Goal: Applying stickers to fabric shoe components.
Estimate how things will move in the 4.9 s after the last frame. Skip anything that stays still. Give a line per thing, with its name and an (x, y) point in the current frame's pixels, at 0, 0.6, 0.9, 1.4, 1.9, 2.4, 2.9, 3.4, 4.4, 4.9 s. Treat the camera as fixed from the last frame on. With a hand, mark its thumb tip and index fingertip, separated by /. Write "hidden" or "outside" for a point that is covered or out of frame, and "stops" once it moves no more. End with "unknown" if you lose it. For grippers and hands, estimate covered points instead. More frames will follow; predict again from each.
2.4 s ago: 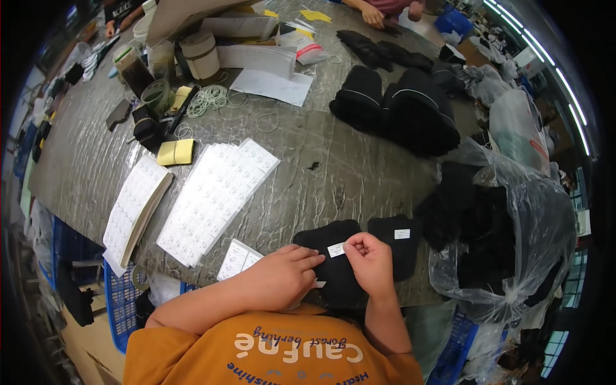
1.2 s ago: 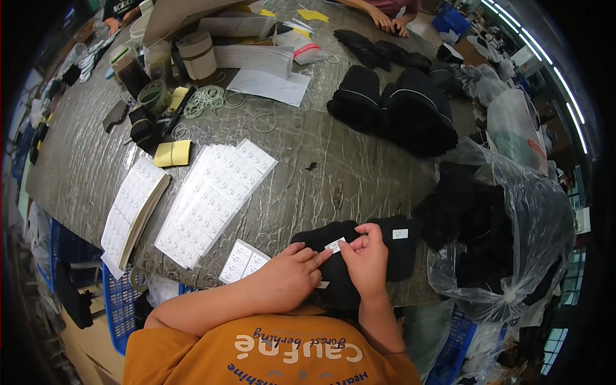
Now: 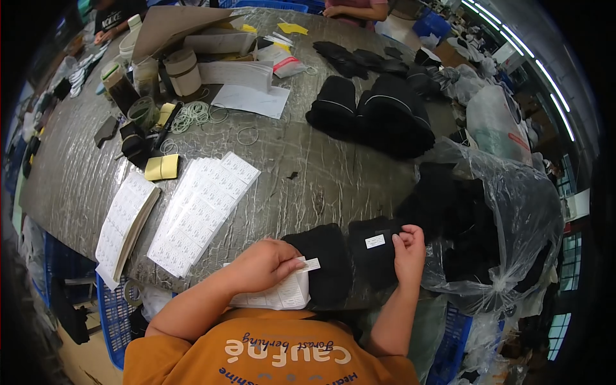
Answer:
small white sticker backing sheet: (281, 292) (277, 294) (273, 297) (273, 298) (254, 274) (255, 261) (282, 286) (294, 266) (285, 301) (283, 305)
black fabric shoe piece: (324, 262) (324, 262) (319, 263) (316, 263) (321, 264) (326, 265) (367, 254) (378, 249) stops
small white sticker: (310, 264) (334, 252) (322, 250) (318, 250) (319, 248) (323, 245) (367, 243) (375, 241) stops
left hand: (300, 266)/(293, 266) (293, 272)/(275, 272) (302, 293)/(300, 272) (304, 294)/(299, 276) (309, 291)/(297, 280) (317, 281)/(307, 271) (302, 275)/(293, 270) (295, 254)/(287, 252) (291, 287)/(295, 273) (291, 291)/(291, 281)
right hand: (392, 238)/(397, 231) (340, 249)/(343, 251) (331, 245)/(332, 246) (326, 246)/(327, 247) (326, 245)/(337, 237) (334, 241)/(342, 241) (384, 236)/(389, 236) (297, 279)/(304, 265) (329, 251)/(330, 251) (324, 253)/(326, 255)

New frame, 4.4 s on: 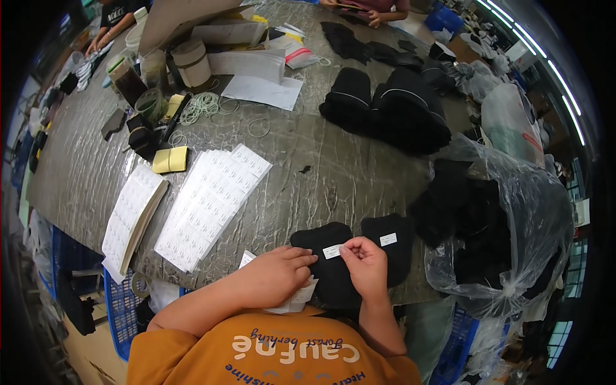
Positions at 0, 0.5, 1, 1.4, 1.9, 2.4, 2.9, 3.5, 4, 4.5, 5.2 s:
small white sticker backing sheet: (294, 298) (292, 302) (293, 302) (295, 302) (298, 300) (301, 291) (299, 292) (294, 276) (286, 301) (291, 301) (292, 302)
black fabric shoe piece: (329, 260) (326, 262) (326, 262) (328, 263) (331, 262) (337, 261) (387, 249) stops
black fabric shoe piece: hidden hidden hidden hidden hidden hidden (337, 260) (337, 260) (317, 262) stops
small white sticker: (332, 251) (327, 252) (326, 250) (326, 249) (328, 247) (331, 247) (392, 241) stops
small white sticker: hidden hidden hidden hidden hidden hidden hidden (308, 269) (322, 251) (314, 253) (315, 252)
left hand: (301, 284)/(305, 270) (301, 289)/(301, 278) (303, 288)/(302, 278) (308, 285)/(304, 278) (308, 282)/(303, 276) (316, 277)/(317, 267) (309, 275)/(307, 265) (296, 253)/(278, 261) (292, 291)/(297, 274) (294, 293)/(289, 285) (298, 290)/(295, 282)
right hand: (341, 248)/(342, 248) (335, 250)/(337, 251) (334, 248)/(336, 249) (336, 247)/(344, 240) (344, 244)/(355, 231) (351, 242)/(357, 243) (399, 241)/(406, 235) (318, 265)/(320, 257) (331, 247)/(331, 247) (323, 249)/(323, 250) (323, 249)/(324, 244)

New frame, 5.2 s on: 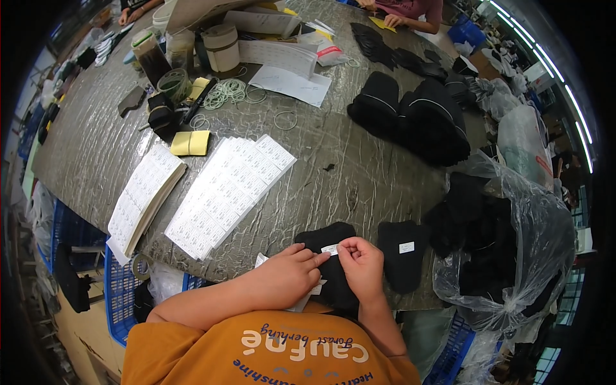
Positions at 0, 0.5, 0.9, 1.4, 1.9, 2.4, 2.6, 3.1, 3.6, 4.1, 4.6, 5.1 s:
small white sticker backing sheet: (302, 298) (300, 299) (269, 258) (300, 287) (312, 280) (297, 291) (258, 255) (258, 262) (261, 261) (262, 259) (267, 252) (305, 280)
black fabric shoe piece: (332, 264) (332, 263) (338, 263) (370, 257) (402, 255) (402, 255) (402, 255) (402, 255) (402, 255) (402, 255) (402, 255) hidden
black fabric shoe piece: hidden hidden hidden (330, 240) (330, 240) (334, 260) (331, 261) (331, 264) (332, 264) (333, 262) (342, 262) (394, 260)
small white sticker: (330, 250) (331, 247) (336, 245) (370, 245) (397, 246) (397, 246) (397, 246) (397, 246) (397, 246) (397, 246) (397, 246) hidden
small white sticker: hidden hidden hidden (317, 278) (328, 265) (345, 246) (337, 250) (335, 255) (333, 254) (334, 252) (340, 252) (396, 255)
left hand: (310, 287)/(307, 279) (310, 285)/(306, 277) (316, 280)/(314, 270) (313, 273)/(308, 270) (316, 262)/(312, 261) (307, 285)/(308, 271) (310, 286)/(304, 276) (309, 292)/(305, 282) (313, 290)/(309, 281) (314, 287)/(309, 279) (321, 277)/(319, 269) (314, 258)/(309, 256)
right hand: (337, 248)/(339, 244) (338, 244)/(355, 229) (348, 241)/(354, 240) (390, 240)/(395, 241) (336, 267)/(338, 262) (352, 245)/(354, 245) (345, 247)/(346, 247) (344, 253)/(344, 254) (342, 251)/(343, 252) (344, 250)/(357, 238) (355, 246)/(362, 246) (410, 249)/(413, 245)

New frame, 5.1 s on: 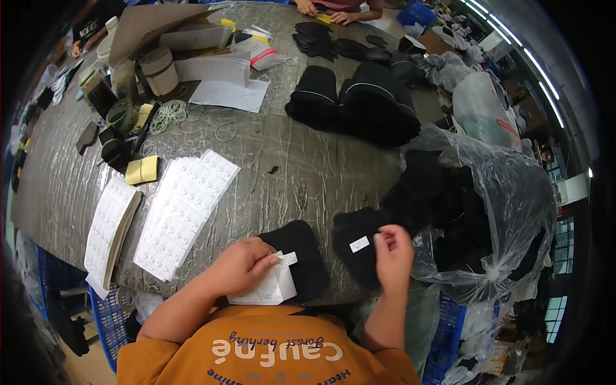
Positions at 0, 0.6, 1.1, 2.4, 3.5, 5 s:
small white sticker backing sheet: (269, 285) (255, 286) (229, 266) (230, 264) (279, 268) (241, 289)
black fabric shoe piece: (301, 256) (301, 256) (288, 262) (292, 262) (364, 248) (364, 248)
black fabric shoe piece: hidden hidden hidden hidden (298, 235) (293, 263)
small white sticker: (288, 259) (298, 254) (294, 253) (292, 248) (361, 244) (361, 244)
left hand: (273, 261)/(269, 261) (261, 266)/(249, 270) (276, 291)/(274, 277) (283, 284)/(276, 276) (271, 245)/(263, 251) (270, 290)/(266, 282)
right hand: (374, 237)/(375, 232) (306, 254)/(310, 255) (304, 251)/(305, 251) (303, 243)/(316, 236) (287, 278)/(298, 253) (302, 246)/(301, 245)

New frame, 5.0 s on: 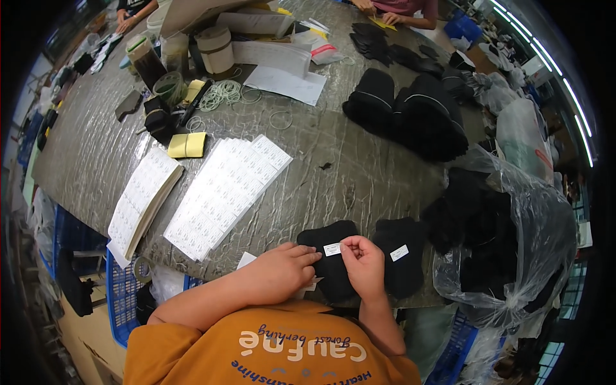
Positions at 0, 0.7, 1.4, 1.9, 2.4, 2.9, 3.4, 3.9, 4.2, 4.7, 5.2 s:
small white sticker backing sheet: (274, 279) (258, 262) (259, 261) (301, 283) (303, 273) (294, 268) (261, 275) (239, 263) (242, 263) (243, 264) (255, 253)
black fabric shoe piece: (331, 261) (332, 261) (335, 259) (348, 259) (401, 256) stops
black fabric shoe piece: hidden hidden hidden hidden (335, 242) (335, 242) (317, 260) (316, 260) (319, 261) (322, 259) (328, 259)
small white sticker: (333, 249) (332, 246) (335, 242) (354, 246) (401, 246) stops
small white sticker: hidden hidden hidden hidden hidden (307, 260) (321, 247) (319, 247) (319, 246) (319, 244) (326, 243)
left hand: (304, 285)/(300, 276) (306, 283)/(305, 276) (311, 277)/(309, 270) (308, 273)/(318, 258) (306, 253)/(296, 252) (289, 243)/(277, 246) (288, 284)/(292, 272) (289, 285)/(287, 278) (295, 281)/(295, 273) (296, 281)/(295, 272) (304, 274)/(303, 266)
right hand: (341, 246)/(340, 245) (340, 243)/(342, 237) (350, 236)/(360, 226) (377, 245)/(383, 246) (341, 261)/(355, 241) (316, 264)/(321, 260) (329, 243)/(329, 245) (325, 243)/(326, 245) (324, 242)/(330, 236) (330, 239)/(343, 229) (341, 238)/(348, 239)

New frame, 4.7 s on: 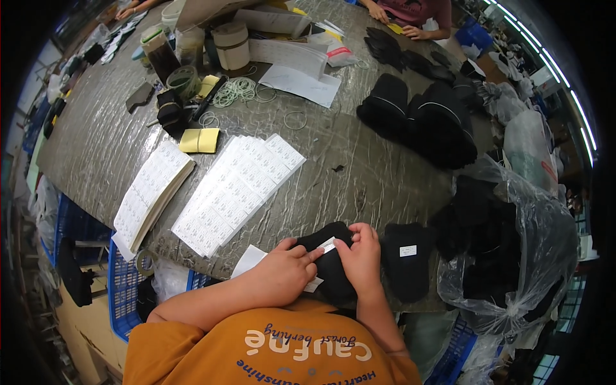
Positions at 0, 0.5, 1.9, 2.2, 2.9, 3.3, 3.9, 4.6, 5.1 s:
small white sticker backing sheet: (251, 263) (264, 252) (247, 261) (249, 262) (249, 262) (257, 256) (289, 281) (278, 294) (283, 299)
black fabric shoe piece: (331, 261) (337, 261) (408, 261) (408, 261) (408, 261) (408, 261) hidden hidden hidden
black fabric shoe piece: hidden hidden (327, 264) (327, 264) (328, 264) (333, 263) (406, 261) stops
small white sticker: (327, 245) (334, 245) (411, 254) (411, 254) (411, 254) (411, 254) hidden hidden hidden
small white sticker: hidden hidden (324, 250) (324, 250) (324, 247) (331, 244) (409, 252) stops
small white sticker: hidden hidden hidden hidden hidden hidden (316, 266) (335, 234) (325, 249)
left hand: (303, 282)/(303, 273) (311, 275)/(311, 267) (302, 285)/(297, 278) (304, 286)/(298, 279) (303, 282)/(302, 275) (310, 273)/(308, 268) (308, 264)/(306, 263) (300, 288)/(291, 275) (307, 289)/(308, 271)
right hand: (339, 241)/(352, 231) (349, 240)/(356, 242) (333, 247)/(334, 249) (332, 247)/(333, 249) (333, 245)/(346, 231) (340, 243)/(350, 241) (428, 249)/(435, 248) (343, 239)/(344, 241) (331, 246)/(333, 246)

